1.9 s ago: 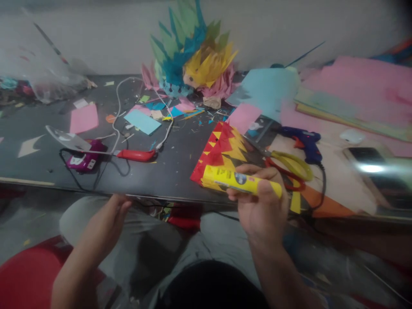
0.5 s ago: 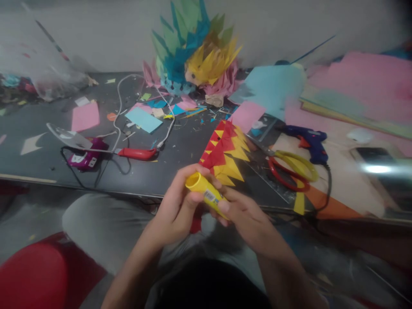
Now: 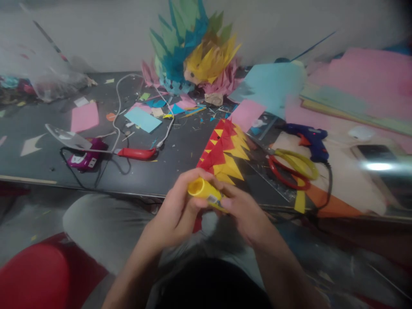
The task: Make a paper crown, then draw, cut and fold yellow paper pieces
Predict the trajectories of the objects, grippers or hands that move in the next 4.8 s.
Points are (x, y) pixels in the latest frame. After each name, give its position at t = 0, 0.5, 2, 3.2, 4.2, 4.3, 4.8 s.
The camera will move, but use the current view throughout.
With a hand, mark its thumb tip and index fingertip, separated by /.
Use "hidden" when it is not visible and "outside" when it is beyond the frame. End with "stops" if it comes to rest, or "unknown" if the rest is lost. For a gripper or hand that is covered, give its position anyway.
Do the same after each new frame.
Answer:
yellow glue stick: (208, 194) (211, 198) (218, 192) (233, 165) (225, 175) (225, 175) (239, 174)
left hand: (203, 201)/(209, 176) (208, 207)/(215, 184) (211, 186)/(225, 169) (216, 176)/(223, 175) (210, 186)/(212, 188) (210, 186)/(212, 188) (204, 180)/(203, 187)
right hand: (219, 197)/(205, 193) (219, 205)/(204, 188) (222, 203)/(210, 201) (233, 185)/(236, 155) (229, 188)/(225, 166) (229, 188)/(225, 166) (245, 184)/(231, 174)

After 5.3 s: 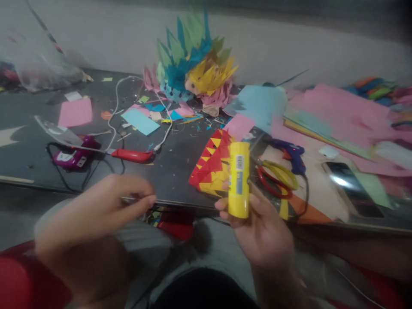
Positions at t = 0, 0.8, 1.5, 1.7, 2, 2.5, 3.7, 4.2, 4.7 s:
yellow glue stick: (239, 180) (223, 184) (222, 185) (227, 185) (228, 183) (222, 189) (222, 189) (216, 190) (215, 187)
right hand: (247, 190)/(236, 181) (230, 194)/(218, 179) (229, 196)/(218, 182) (232, 196)/(221, 182) (232, 200)/(223, 175) (233, 202)/(216, 184) (233, 196)/(219, 186) (225, 201)/(213, 187) (212, 207)/(220, 180)

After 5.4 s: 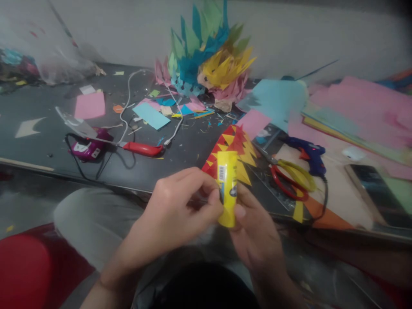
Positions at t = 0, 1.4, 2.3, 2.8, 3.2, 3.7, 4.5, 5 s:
yellow glue stick: (227, 188) (230, 182) (232, 186) (231, 183) (229, 182) (231, 183) (238, 179) (241, 177)
left hand: (212, 192)/(215, 199) (211, 188)/(218, 190) (175, 190)/(178, 194) (216, 193)/(223, 188) (214, 188)/(218, 191) (212, 187)/(216, 192) (218, 196)/(227, 195) (222, 200)/(219, 205)
right hand: (233, 201)/(223, 179) (234, 198)/(231, 174) (241, 196)/(228, 186) (231, 199)/(230, 175) (229, 201)/(230, 175) (232, 200)/(230, 177) (232, 200)/(239, 172) (227, 203)/(247, 177)

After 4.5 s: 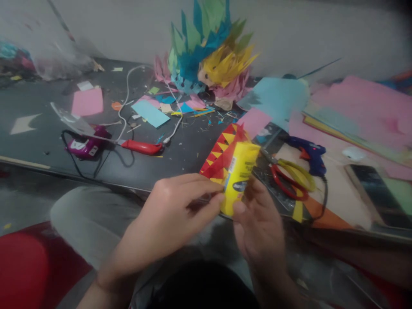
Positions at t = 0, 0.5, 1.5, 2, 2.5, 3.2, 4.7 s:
yellow glue stick: (239, 179) (243, 176) (274, 185) (255, 180) (262, 179) (266, 179) (199, 112)
left hand: (219, 196)/(227, 195) (222, 199)/(219, 204) (232, 206)/(240, 200) (228, 203)/(224, 208) (219, 199)/(221, 207) (228, 197)/(238, 183) (204, 111)/(199, 96)
right hand: (233, 199)/(240, 172) (228, 203)/(248, 176) (242, 211)/(268, 185) (235, 210)/(251, 181) (246, 207)/(252, 179) (256, 189)/(247, 177) (286, 194)/(282, 189)

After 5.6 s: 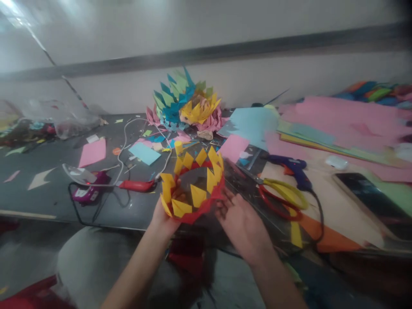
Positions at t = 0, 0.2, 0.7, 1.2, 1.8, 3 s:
red and yellow paper crown: (192, 185) (191, 187) (203, 184) (202, 181) (203, 185) (216, 155)
left hand: (177, 183)/(177, 181) (174, 183)/(175, 182) (164, 185)/(171, 176) (166, 186)/(171, 180) (166, 187)/(174, 182) (179, 162)/(188, 153)
right hand: (234, 191)/(224, 188) (223, 193)/(221, 193) (238, 189)/(240, 188) (241, 189)/(244, 188) (240, 188)/(241, 191) unknown

